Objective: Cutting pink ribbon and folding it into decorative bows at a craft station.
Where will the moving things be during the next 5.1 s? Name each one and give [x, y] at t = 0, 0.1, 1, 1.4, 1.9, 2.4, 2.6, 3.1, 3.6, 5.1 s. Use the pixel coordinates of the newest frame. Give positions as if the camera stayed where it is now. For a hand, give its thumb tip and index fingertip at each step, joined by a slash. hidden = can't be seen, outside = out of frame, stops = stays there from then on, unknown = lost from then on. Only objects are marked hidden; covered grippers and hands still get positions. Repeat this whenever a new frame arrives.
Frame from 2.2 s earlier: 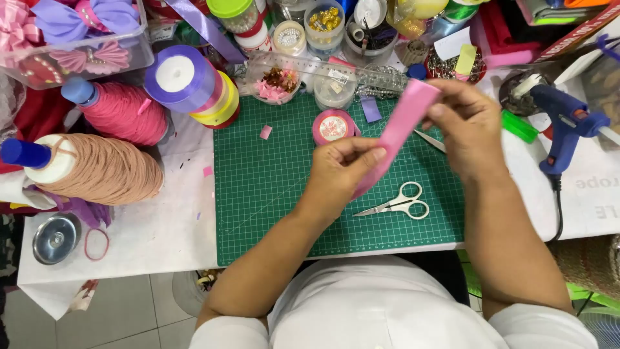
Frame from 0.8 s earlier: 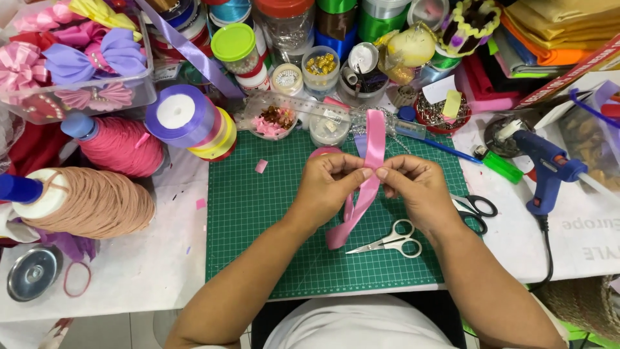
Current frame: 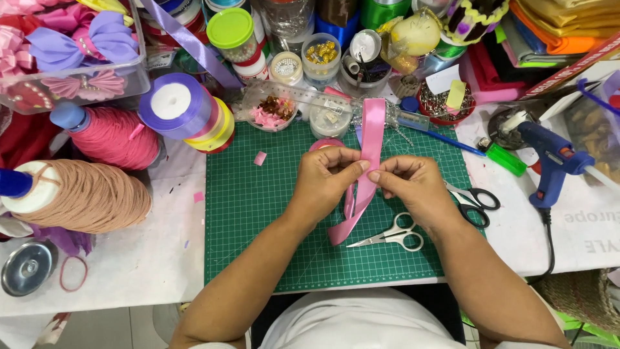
pink ribbon trailing from its roll: [356, 206] [356, 206] [355, 218] [354, 217] [352, 217] [344, 208] [346, 207] [376, 228] [362, 201] [373, 208]
pink ribbon strip: [372, 136] [372, 137] [361, 150] [361, 151] [359, 148] [347, 145] [350, 145] [398, 179] [415, 277] [375, 256]
left hand: [367, 164]/[368, 154] [368, 165]/[368, 155] [360, 159]/[363, 156] [361, 159]/[361, 154] [367, 161]/[369, 154] [349, 160]/[354, 150] [352, 162]/[357, 153] [378, 206]/[401, 211] [395, 294]/[406, 285] [378, 238]/[381, 234]
right hand: [370, 175]/[373, 177] [370, 176]/[372, 177] [369, 185]/[369, 185] [369, 186]/[368, 186] [367, 188]/[367, 188] [472, 214]/[480, 198] [488, 225]/[490, 204] [396, 264]/[377, 212] [419, 270]/[407, 265] [374, 263]/[379, 266]

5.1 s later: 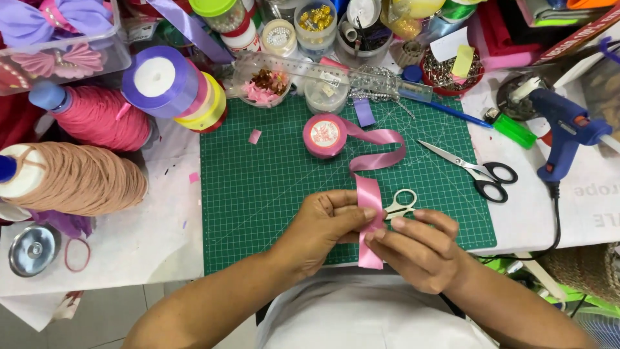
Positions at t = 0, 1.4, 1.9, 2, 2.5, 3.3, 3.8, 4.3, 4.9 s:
black-handled scissors: [475, 172] [475, 172] [475, 172] [471, 169] [475, 195] [406, 240] [404, 240] [403, 234] [401, 234]
pink ribbon trailing from its roll: [368, 182] [369, 153] [357, 145] [352, 150] [354, 152] [385, 164] [382, 159] stops
pink ribbon strip: [370, 231] [371, 209] [329, 201] [323, 199] [310, 200] [319, 208] [321, 210] [327, 213] [326, 212]
left hand: [373, 213]/[376, 209] [374, 171]/[375, 158] [346, 173]/[352, 166] [342, 179]/[346, 176] [331, 184]/[349, 161] [347, 196]/[366, 190] [350, 193]/[359, 194] [357, 199]/[363, 194] [356, 200]/[362, 196]
right hand: [369, 238]/[373, 241] [374, 224]/[376, 235] [486, 176]/[491, 164] [494, 188]/[498, 171] [505, 223]/[511, 207] [419, 272]/[410, 260] [420, 272]/[410, 266] [409, 260]/[408, 257] [408, 257]/[409, 257]

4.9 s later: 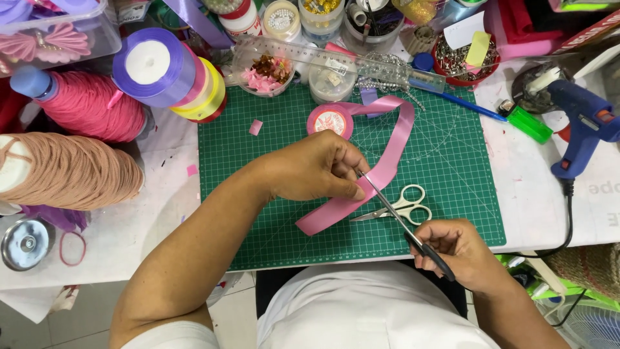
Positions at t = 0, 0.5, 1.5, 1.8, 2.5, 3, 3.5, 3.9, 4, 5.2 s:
black-handled scissors: [410, 234] [406, 234] [466, 163] [489, 182] stops
pink ribbon trailing from its roll: [394, 153] [395, 151] [401, 148] [404, 145] [387, 147] [388, 148] [385, 146] [381, 143] [381, 143] [373, 171]
pink ribbon strip: [332, 210] [328, 211] [280, 162] [271, 145] [383, 180] [380, 182] [376, 180] [372, 172] [373, 171] [380, 217]
left hand: [364, 198]/[370, 194] [359, 198]/[367, 193] [294, 143]/[284, 125] [264, 125]/[265, 105] [367, 168]/[376, 144] [383, 176]/[374, 141] [379, 174]/[369, 139] [371, 162]/[358, 126] [374, 162]/[360, 125] [391, 258]/[397, 255]
right hand: [414, 255]/[415, 256] [410, 258]/[415, 256] [464, 188]/[470, 170] [380, 202]/[375, 203] [386, 181]/[388, 174] [386, 181]/[392, 176] [381, 179]/[389, 174] [379, 180]/[382, 163] [379, 183]/[380, 168] [384, 203]/[385, 218]

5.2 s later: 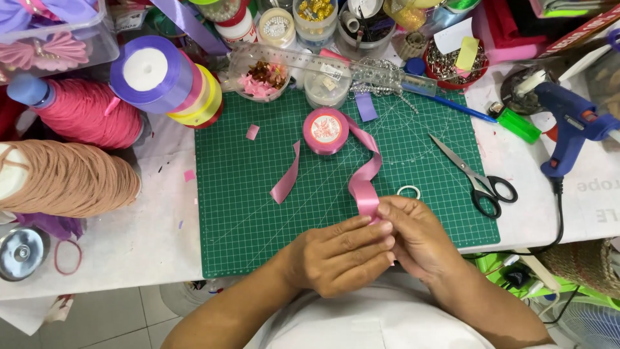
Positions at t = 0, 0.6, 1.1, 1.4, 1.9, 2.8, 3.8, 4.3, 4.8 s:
black-handled scissors: [477, 179] [477, 179] [477, 179] [477, 179] [477, 179] [477, 179] [477, 179] [481, 185] [480, 199]
pink ribbon trailing from its roll: [366, 174] [386, 172] [414, 145] [423, 138] [423, 134] [391, 167] [392, 169] [367, 177] [364, 179]
pink ribbon strip: [374, 219] [378, 223] [387, 195] [387, 186] [381, 183] [365, 223] [367, 223] [334, 229] [325, 231]
left hand: [386, 259]/[391, 255] [387, 282]/[383, 279] [367, 225]/[376, 225] [364, 224]/[367, 213] [365, 211]/[350, 185] [380, 205]/[372, 162] [378, 206]/[383, 195] [355, 209]/[355, 199] [348, 212]/[350, 201]
right hand: [378, 206]/[379, 220] [379, 205]/[381, 207] [403, 161]/[404, 166] [410, 153]/[409, 161] [409, 151]/[408, 160] [378, 191]/[377, 193] [381, 188]/[384, 188] [500, 212]/[507, 193] [504, 230]/[503, 218]

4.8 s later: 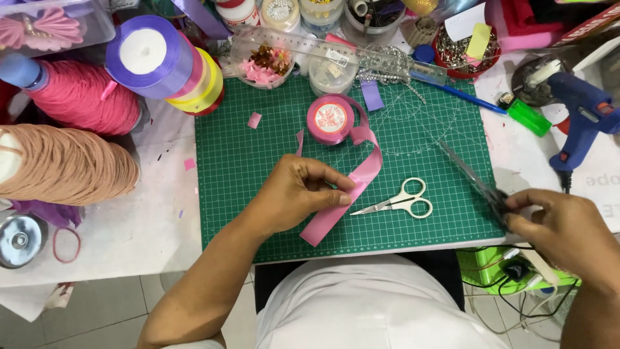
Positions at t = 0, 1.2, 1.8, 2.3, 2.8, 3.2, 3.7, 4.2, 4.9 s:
black-handled scissors: [484, 190] [413, 239] [412, 237] [409, 236] [408, 237] [468, 174] [476, 159] [486, 170] [486, 170]
pink ribbon trailing from its roll: [369, 167] [381, 174] [381, 173] [378, 171] [346, 162] [346, 162] [346, 162] [346, 162] [350, 150]
pink ribbon strip: [327, 219] [332, 224] [331, 225] [329, 225] [327, 225] [280, 187] [263, 171] [336, 186] [415, 214]
left hand: [352, 200]/[354, 189] [358, 212]/[363, 197] [358, 212]/[363, 199] [356, 212]/[361, 198] [353, 212]/[360, 199] [298, 176]/[289, 138] [278, 152]/[264, 124] [345, 192]/[343, 173] [333, 198]/[335, 196]
right hand: [508, 221]/[507, 209] [426, 264]/[411, 256] [414, 255]/[412, 256] [415, 260]/[415, 258] [413, 253]/[418, 261] [477, 208]/[483, 187] [469, 185]/[476, 175] [390, 219]/[392, 199] [422, 205]/[420, 202]

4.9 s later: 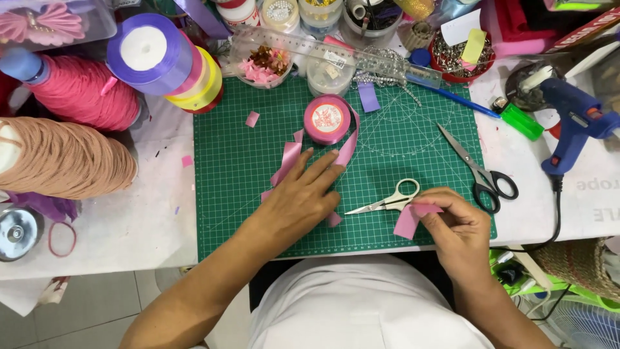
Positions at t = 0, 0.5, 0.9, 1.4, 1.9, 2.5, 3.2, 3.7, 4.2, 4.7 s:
pink ribbon trailing from its roll: [347, 151] [366, 160] [369, 155] [363, 153] [366, 148] [380, 131] [381, 133] [381, 133] [380, 132] [366, 135]
pink ribbon strip: [411, 216] [412, 193] [373, 193] [366, 196] [373, 204] [371, 181] [370, 181] [370, 181] [371, 185] [365, 200]
left hand: [330, 199]/[331, 197] [380, 209]/[382, 204] [374, 195]/[363, 184] [358, 191]/[363, 195] [370, 216]/[372, 223] [366, 205]/[344, 164] [367, 201]/[343, 161] [366, 200]/[344, 161] [366, 207]/[347, 166] [359, 223]/[344, 181]
right hand: [418, 207]/[415, 204] [418, 186]/[419, 182] [383, 191]/[374, 188] [394, 192]/[389, 195] [371, 192]/[368, 193] [368, 172]/[368, 177] [367, 168]/[367, 183] [369, 168]/[369, 184] [368, 168]/[370, 178] [370, 169]/[371, 177]

